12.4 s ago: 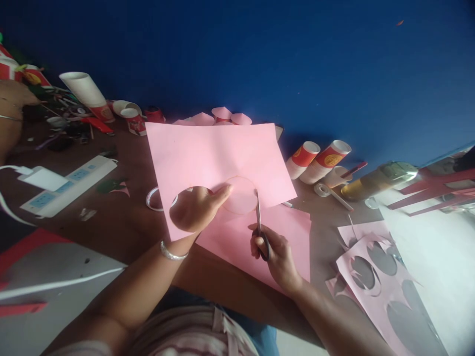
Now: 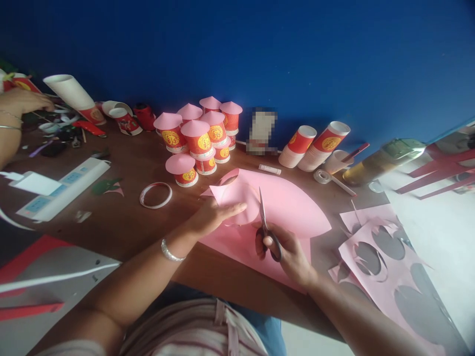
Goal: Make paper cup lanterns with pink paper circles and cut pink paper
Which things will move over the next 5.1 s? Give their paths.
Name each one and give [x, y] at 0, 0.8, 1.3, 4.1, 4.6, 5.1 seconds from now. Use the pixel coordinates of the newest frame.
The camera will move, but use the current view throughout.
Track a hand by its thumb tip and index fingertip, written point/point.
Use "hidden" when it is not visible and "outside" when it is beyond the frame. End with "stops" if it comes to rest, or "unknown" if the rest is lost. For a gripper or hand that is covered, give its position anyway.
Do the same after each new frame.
pink paper sheet with traced circle: [273, 203] [273, 204] [273, 204] hidden [249, 215] [249, 216]
left hand: [251, 204]/[250, 188] [249, 205]/[240, 172] [249, 203]/[240, 175] unknown

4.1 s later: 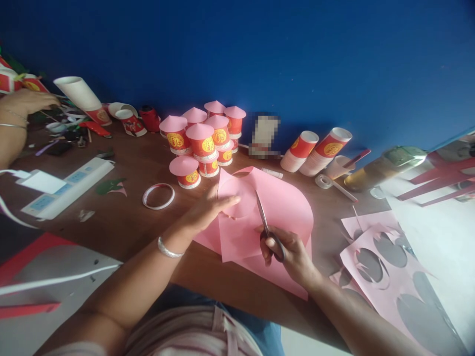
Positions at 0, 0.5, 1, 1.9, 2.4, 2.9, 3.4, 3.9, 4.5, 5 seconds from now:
pink paper sheet with traced circle: hidden [252, 218] [251, 219] [249, 221] [250, 225] [249, 226] [248, 227] [247, 229] [247, 235] [247, 236]
right hand: [266, 236]/[253, 235] [264, 238]/[252, 236] [265, 238]/[252, 238] [260, 240]/[261, 247] [260, 242]/[259, 247] [263, 239]/[266, 251] [263, 239]/[262, 249] [262, 239]/[259, 245] [259, 240]/[257, 247] [260, 241]/[262, 250]

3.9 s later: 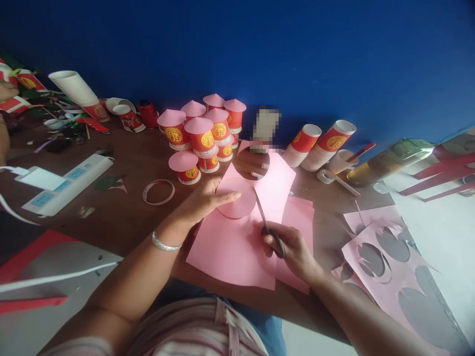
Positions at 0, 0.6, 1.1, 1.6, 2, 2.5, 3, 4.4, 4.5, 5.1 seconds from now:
pink paper sheet with traced circle: [248, 224] [248, 230] [248, 231] [245, 233] [244, 232] [242, 234] [241, 235] [242, 239] stops
left hand: [245, 194]/[248, 180] [247, 203]/[253, 192] [245, 204]/[253, 184] [242, 201]/[250, 189] [241, 192]/[239, 194] [242, 193]/[229, 203] [240, 192]/[225, 202] [243, 196]/[234, 207] [243, 196]/[234, 207] [243, 193]/[238, 199]
right hand: [263, 234]/[260, 240] [260, 236]/[257, 242] [261, 236]/[263, 246] [262, 236]/[267, 247] [263, 236]/[264, 244] [259, 237]/[259, 239] [258, 239]/[260, 242] [261, 237]/[269, 248] [261, 238]/[270, 248] [260, 239]/[259, 243]

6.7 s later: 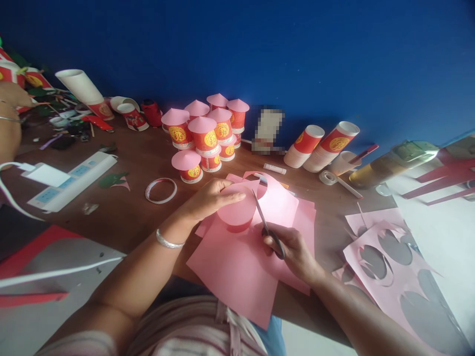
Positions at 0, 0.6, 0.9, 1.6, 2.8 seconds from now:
left hand: [251, 197]/[244, 203] [248, 192]/[246, 193] [248, 192]/[247, 193] [247, 192]/[245, 192] [250, 198]/[249, 200]

